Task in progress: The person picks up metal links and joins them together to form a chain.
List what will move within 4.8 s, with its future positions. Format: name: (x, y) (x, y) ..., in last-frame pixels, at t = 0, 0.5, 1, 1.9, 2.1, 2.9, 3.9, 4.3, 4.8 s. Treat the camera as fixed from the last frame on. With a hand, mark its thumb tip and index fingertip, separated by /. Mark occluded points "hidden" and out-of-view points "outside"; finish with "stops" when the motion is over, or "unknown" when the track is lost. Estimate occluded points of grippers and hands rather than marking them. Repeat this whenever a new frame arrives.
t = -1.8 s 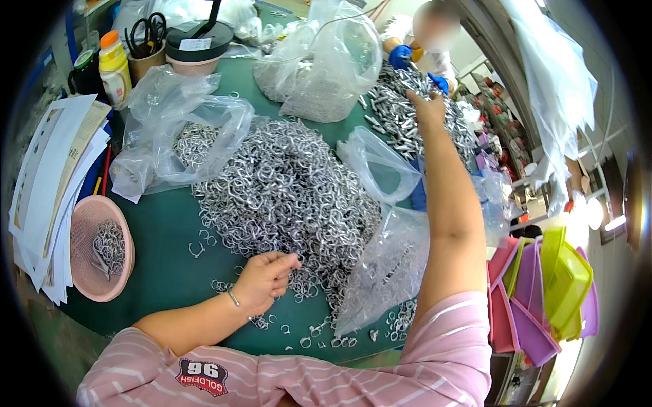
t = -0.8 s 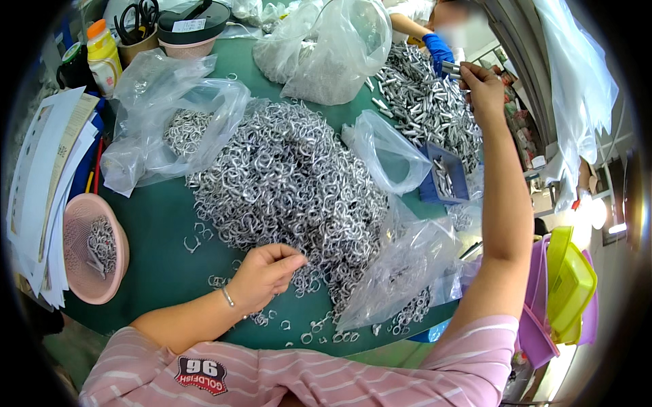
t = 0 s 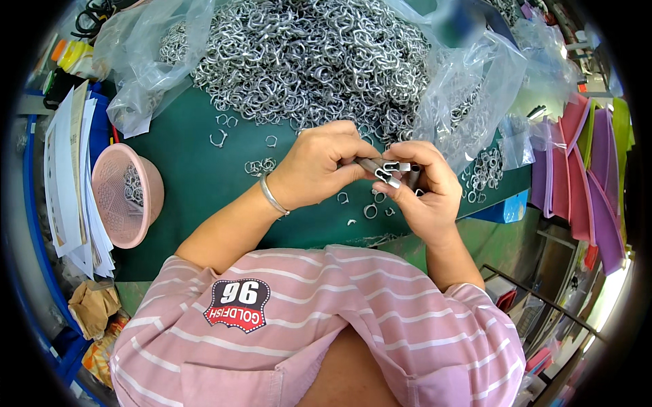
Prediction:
bunch of short metal tubes: (389, 172) (383, 175) (373, 179) (373, 178) (374, 180) (406, 170) (395, 160) (393, 157) (382, 149)
left hand: (359, 169)/(382, 153) (358, 175)/(382, 160) (354, 180)/(368, 168) (356, 178)/(355, 170) (356, 179)/(356, 171) (385, 157)/(380, 181) (379, 146)/(378, 175) (378, 146)/(379, 177) (379, 173)/(380, 174)
right hand: (378, 181)/(395, 147) (374, 179)/(396, 154) (368, 186)/(387, 163) (370, 186)/(388, 162) (368, 185)/(385, 162) (392, 177)/(433, 154) (391, 168)/(420, 144) (390, 165)/(419, 134) (394, 180)/(396, 161)

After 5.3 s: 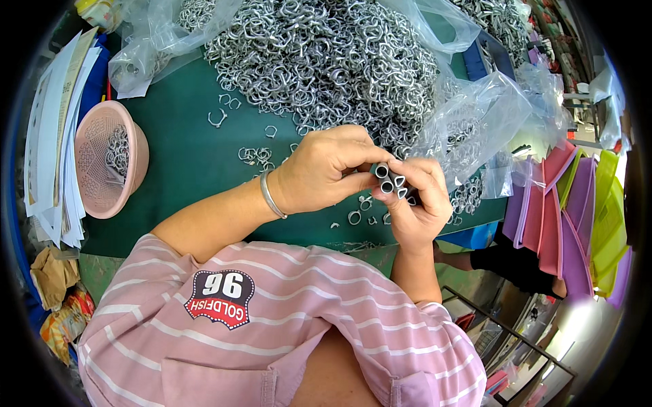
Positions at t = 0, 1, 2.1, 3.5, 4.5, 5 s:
bunch of short metal tubes: (390, 181) (379, 170) (373, 166) (420, 129) (528, 30) (497, 1)
left hand: (368, 177)/(393, 160) (359, 170)/(385, 150) (353, 162)/(375, 143) (351, 112)/(358, 108) (352, 111)/(358, 111) (347, 115)/(352, 115)
right hand: (370, 188)/(390, 161) (366, 178)/(382, 158) (372, 169)/(379, 154) (447, 122)/(428, 89) (543, 35)/(533, 18) outside

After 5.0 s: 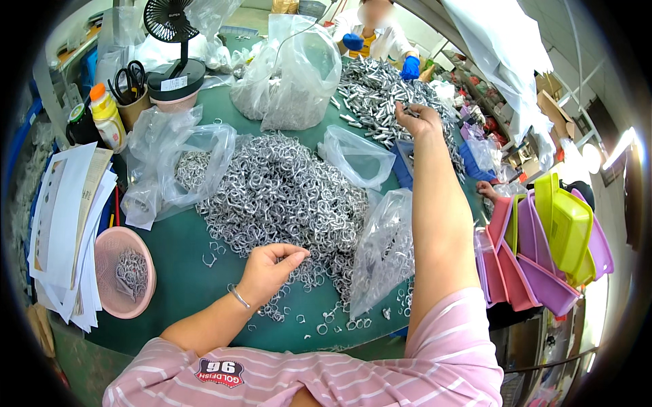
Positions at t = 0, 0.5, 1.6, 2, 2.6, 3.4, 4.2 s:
handful of small metal rings: hidden hidden hidden hidden (254, 272) hidden (258, 316)
left hand: (302, 255)/(306, 254) (292, 254)/(294, 253) (282, 255)/(292, 244) (266, 229)/(283, 231) (226, 244)/(269, 251) (214, 291)/(223, 294) (275, 324)/(273, 318)
right hand: (412, 103)/(405, 105) (389, 85)/(391, 83) (402, 61)/(404, 66) (401, 270)/(405, 261) (319, 314)/(319, 310) (291, 319)/(287, 312) (283, 325)/(289, 315)

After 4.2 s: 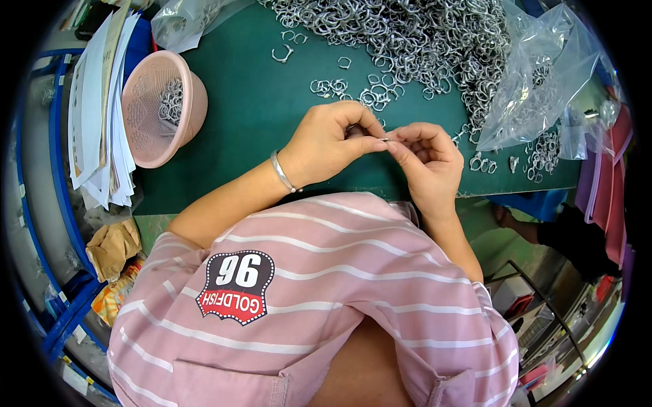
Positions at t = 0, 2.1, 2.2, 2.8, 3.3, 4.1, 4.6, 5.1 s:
handful of small metal rings: (354, 131) (341, 125) (342, 126) (133, 114) (198, 107) (313, 111) (293, 117) (266, 110)
small silver ring link: hidden hidden hidden hidden hidden (346, 107) (323, 111) (345, 126)
left hand: (378, 145)/(376, 135) (370, 134)/(371, 123) (371, 136)/(373, 125) (151, 95)/(151, 86) (276, 88)/(285, 82) (339, 119)/(336, 106) (319, 116)/(314, 112) (329, 127)/(331, 116)
right hand: (390, 147)/(401, 132) (393, 144)/(402, 120) (392, 145)/(399, 123) (385, 105)/(383, 98) (354, 89)/(353, 85) (366, 104)/(354, 91) (346, 116)/(335, 108) (355, 126)/(363, 110)

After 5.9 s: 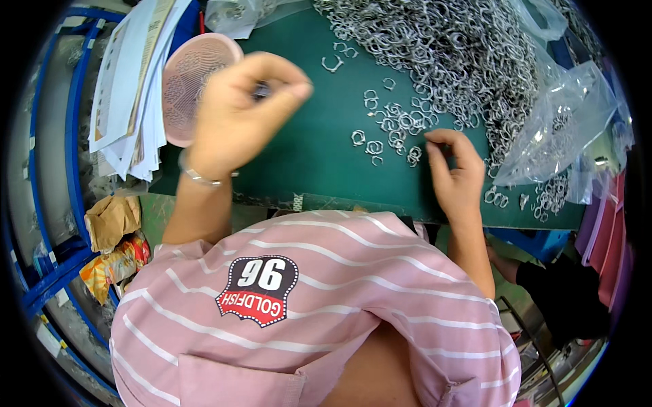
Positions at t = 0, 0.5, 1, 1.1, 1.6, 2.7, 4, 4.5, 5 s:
handful of small metal rings: (262, 91) hidden hidden hidden hidden hidden hidden hidden (353, 100)
left hand: (303, 92)/(301, 86) (366, 132)/(370, 127) (385, 148)/(390, 137) (387, 149)/(393, 137) (409, 163)/(416, 147) (386, 144)/(390, 134) (382, 140)/(378, 132) (379, 130)/(380, 119) (346, 106)/(370, 80)
right hand: (431, 148)/(432, 139) (405, 139)/(406, 131) (434, 143)/(436, 137) (449, 143)/(452, 137) (455, 151)/(454, 143) (426, 145)/(427, 137) (419, 134)/(421, 127) (417, 105)/(417, 99) (403, 99)/(397, 87)

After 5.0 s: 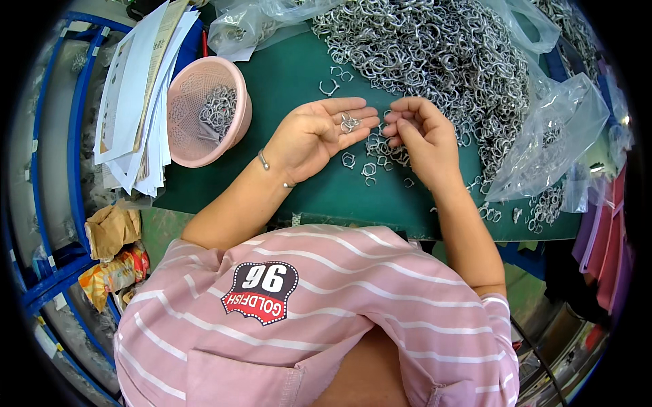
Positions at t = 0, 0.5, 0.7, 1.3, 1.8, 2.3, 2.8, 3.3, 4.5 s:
handful of small metal rings: (349, 123) (389, 135) (407, 117) hidden hidden hidden hidden hidden hidden
left hand: (342, 130)/(366, 104) (376, 129)/(404, 106) (360, 116)/(384, 99) (356, 127)/(373, 117) (357, 126)/(372, 119) (374, 157)/(386, 136) (367, 138)/(366, 134) (375, 151)/(382, 141) (375, 163)/(376, 154)
right hand: (397, 121)/(391, 109) (410, 109)/(386, 105) (420, 105)/(406, 93) (533, 58)/(521, 39) (523, 46)/(513, 30) (512, 40)/(510, 19) (448, 174)/(448, 162) (427, 155)/(429, 140) (412, 164)/(420, 149)

